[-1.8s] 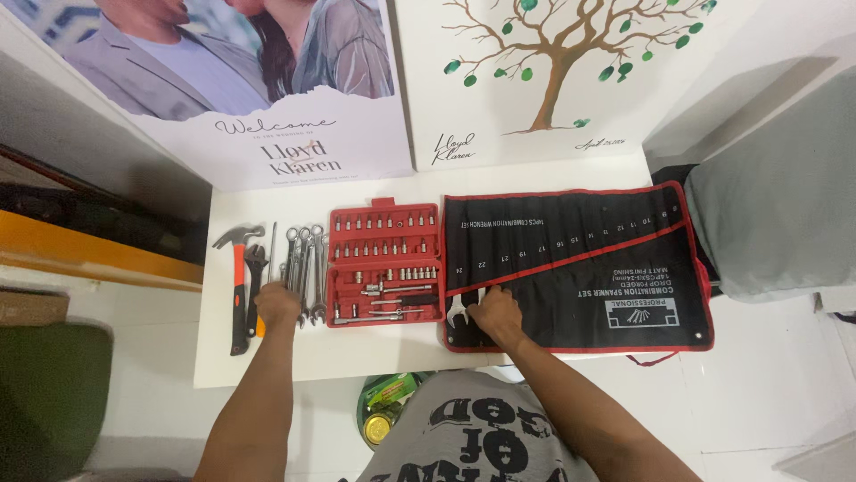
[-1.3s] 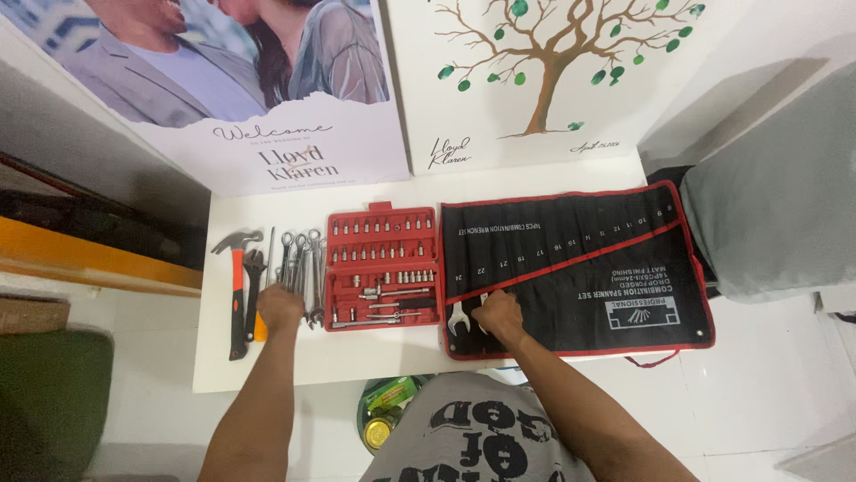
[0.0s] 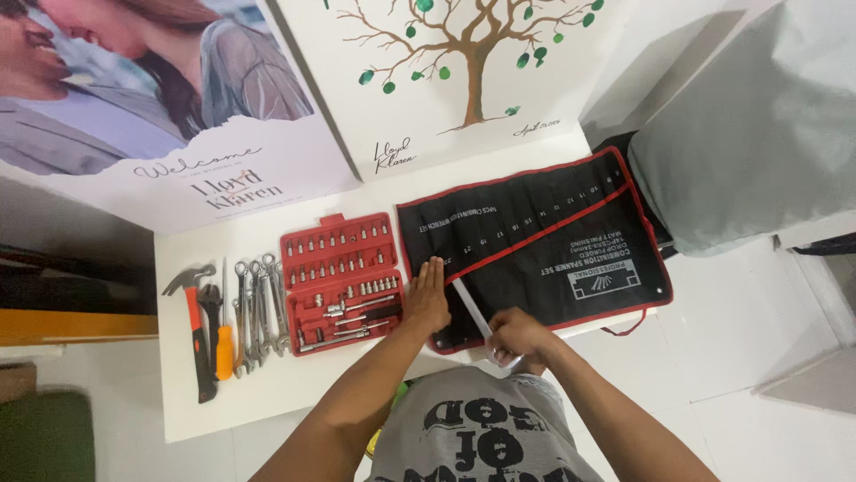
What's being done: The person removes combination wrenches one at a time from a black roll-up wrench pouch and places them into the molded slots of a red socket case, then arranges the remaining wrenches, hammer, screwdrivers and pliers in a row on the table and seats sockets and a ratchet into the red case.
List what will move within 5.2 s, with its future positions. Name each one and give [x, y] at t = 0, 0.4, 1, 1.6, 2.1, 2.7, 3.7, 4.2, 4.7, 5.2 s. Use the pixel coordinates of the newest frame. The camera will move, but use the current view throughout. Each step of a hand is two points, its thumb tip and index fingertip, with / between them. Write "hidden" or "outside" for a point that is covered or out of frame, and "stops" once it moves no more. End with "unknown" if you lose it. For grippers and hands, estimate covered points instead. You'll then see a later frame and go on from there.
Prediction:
large silver combination wrench: [475, 313] [498, 305] [430, 248] [432, 253] [447, 267] [454, 265] [406, 264] [250, 294] [271, 287] [271, 288]
left hand: [441, 310]/[437, 256] [432, 291]/[436, 251] [442, 268]/[452, 259] [440, 275]/[451, 265] [412, 280]/[425, 272] [375, 267]/[385, 253] [388, 294]/[391, 296] [272, 318]/[256, 316] [280, 314]/[266, 310] [279, 313]/[268, 318]
right hand: [491, 341]/[489, 339] [525, 348]/[523, 345] [443, 307]/[442, 299] [445, 312]/[442, 304] [482, 251]/[478, 227] [516, 245]/[511, 237] [486, 227]/[468, 229] [456, 288]/[456, 287] [442, 291]/[448, 281] [416, 304]/[435, 290]

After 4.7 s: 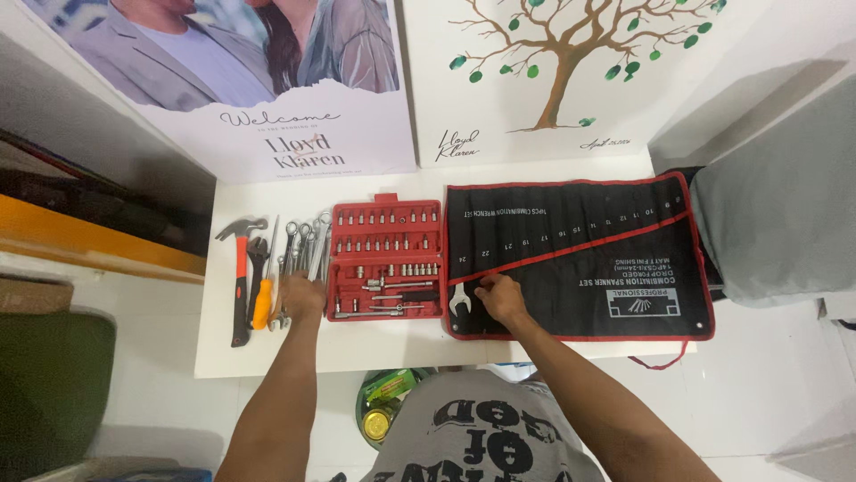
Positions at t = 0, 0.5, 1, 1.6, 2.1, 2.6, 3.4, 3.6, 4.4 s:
largest silver combination wrench: [460, 295] [457, 289] [467, 292] [479, 295] [492, 314] [502, 324] [511, 234] [490, 221] [494, 254]
black roll-up wrench pouch with red trim: [575, 258] [575, 258] [575, 258] [578, 258] [591, 266] [578, 263] [595, 261] stops
left hand: [317, 281]/[305, 274] [316, 279]/[305, 282] [324, 271]/[312, 269] [461, 277]/[460, 244] [460, 275]/[468, 238] [457, 262]/[459, 225] [497, 258]/[503, 263] [471, 250]/[476, 260] [422, 240]/[432, 239]
right hand: [478, 289]/[484, 281] [450, 297]/[470, 287] [451, 297]/[466, 293] [470, 309]/[485, 308] [490, 338]/[496, 335] [516, 366]/[516, 369] [481, 289]/[479, 286] [539, 239]/[534, 233] [582, 248]/[565, 242]

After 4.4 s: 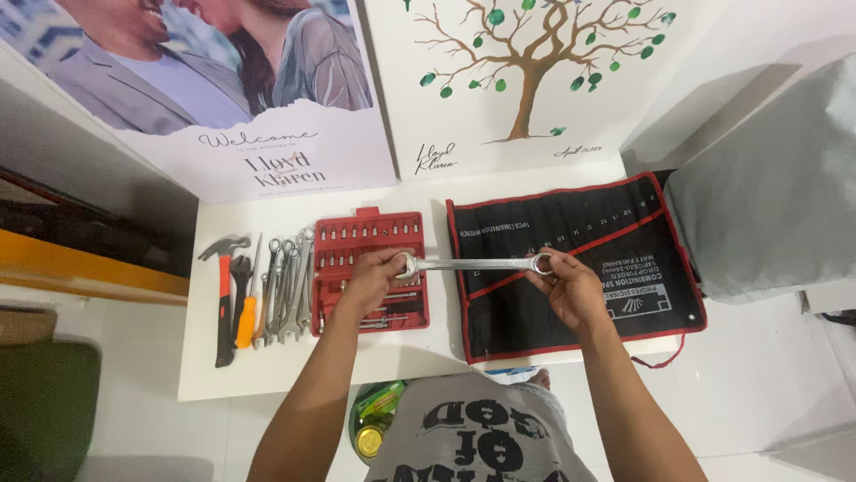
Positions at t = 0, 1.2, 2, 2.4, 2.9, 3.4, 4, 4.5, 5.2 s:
largest silver combination wrench: [472, 264] [337, 274] [275, 277] stops
black roll-up wrench pouch with red trim: [575, 268] [575, 268] [575, 268] [575, 268] [575, 268] [575, 268] [587, 265] [605, 264] [619, 270]
left hand: [403, 254]/[414, 252] [336, 305]/[332, 301] [278, 306]/[265, 303] [281, 304]/[268, 303] [280, 305]/[270, 293] [342, 282]/[323, 261] [486, 302]/[479, 287] [507, 280]/[492, 268] [555, 275]/[529, 268]
right hand: [557, 253]/[540, 248] [472, 232]/[465, 234] [547, 299]/[543, 301] [543, 302]/[540, 304] [519, 300]/[519, 298] [494, 291]/[497, 282] [537, 309]/[540, 298] [509, 315]/[518, 303] [562, 311]/[562, 293]

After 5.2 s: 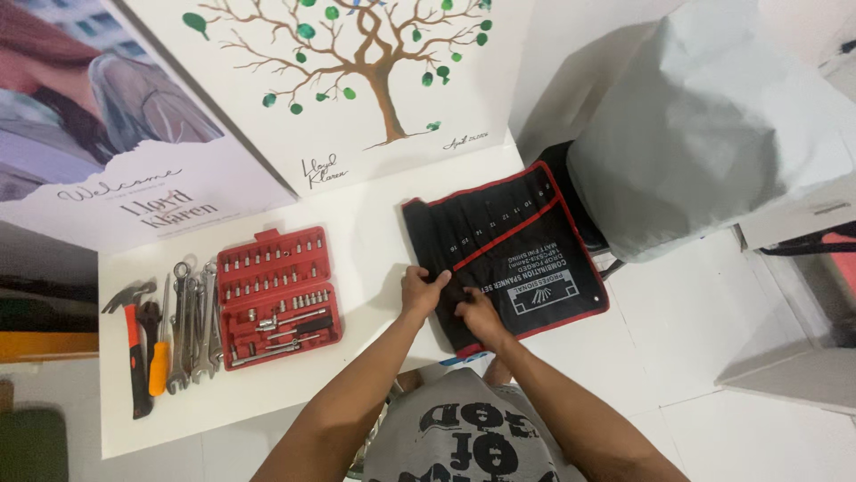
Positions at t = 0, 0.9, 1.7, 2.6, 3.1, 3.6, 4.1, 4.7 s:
black roll-up wrench pouch with red trim: [504, 257] [531, 258] [541, 254] [560, 238] [574, 228] [558, 227] [492, 254] [492, 254]
red socket case: [278, 296] [278, 296] [278, 296] [278, 296] [278, 296] [278, 296] [278, 296] [343, 281]
left hand: [447, 273]/[424, 270] [472, 261]/[461, 263] [505, 251]/[481, 246] [536, 244]/[495, 233] [548, 253]/[534, 219] [500, 256]/[486, 226] [359, 288]/[337, 266] [301, 308]/[284, 292]
right hand: [456, 308]/[461, 288] [497, 300]/[499, 278] [510, 295]/[528, 257] [546, 275]/[566, 244] [544, 274]/[566, 238] [537, 279]/[550, 235] [419, 298]/[425, 256] [387, 294]/[393, 287]

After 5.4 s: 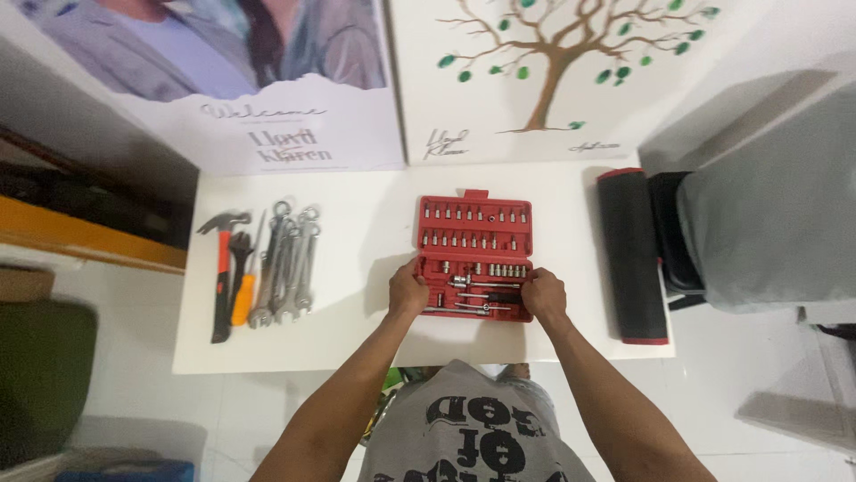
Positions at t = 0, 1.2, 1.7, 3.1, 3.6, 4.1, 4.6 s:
large silver combination wrench: [308, 265] [308, 265] [308, 265] [378, 240] [387, 242] hidden hidden
largest silver combination wrench: [272, 262] [272, 262] [265, 253] [328, 250] stops
bunch of silver combination wrenches: [289, 266] [289, 266] [282, 261] [341, 249] [344, 255] [347, 241] [346, 240]
red socket case: [475, 258] [505, 263] stops
claw hammer with orange and black handle: [222, 272] [222, 272] [215, 267] [294, 254] stops
black adjustable wrench: [238, 272] [238, 272] [225, 254] [309, 256] stops
screwdriver with yellow-orange handle: [247, 277] [247, 277] [245, 268] [318, 263] stops
left hand: [418, 277]/[420, 255] [289, 278]/[246, 263] [288, 277]/[236, 255] [397, 270]/[369, 249] [384, 262]/[375, 261] [350, 258]/[345, 258] [348, 257]/[337, 257]
right hand: [530, 281]/[529, 278] [562, 283]/[563, 278] stops

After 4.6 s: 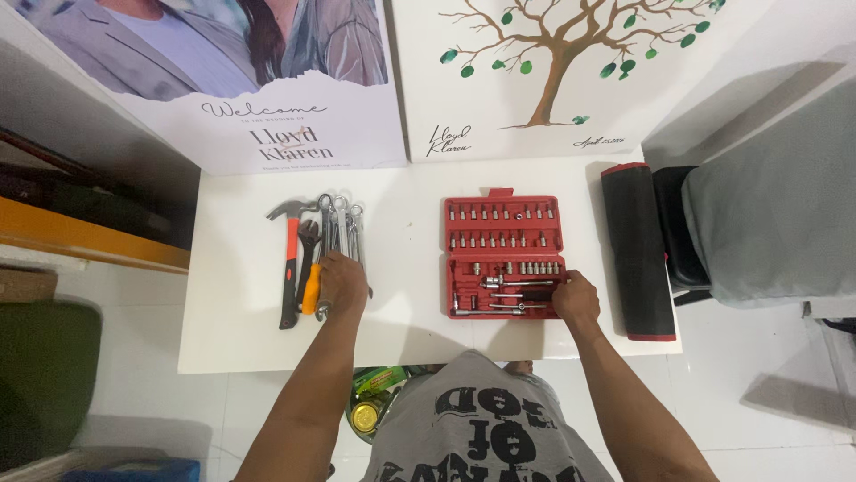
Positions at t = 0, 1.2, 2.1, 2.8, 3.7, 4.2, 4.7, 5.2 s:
black-handled socket driver: [524, 295] [523, 300] [518, 258] [460, 252] [375, 247] stops
left hand: [346, 262]/[335, 261] [483, 308]/[486, 299] [499, 271]/[498, 260] [464, 263]/[466, 256] [375, 262]/[367, 257] [460, 293]/[462, 291] [495, 310]/[494, 302] [496, 311]/[494, 307]
right hand: [563, 284]/[565, 275] [532, 306]/[528, 293] [526, 270]/[515, 266] [475, 282]/[475, 277] [528, 311]/[520, 303] [533, 310]/[522, 306] [560, 311]/[556, 305] [544, 310]/[537, 304]

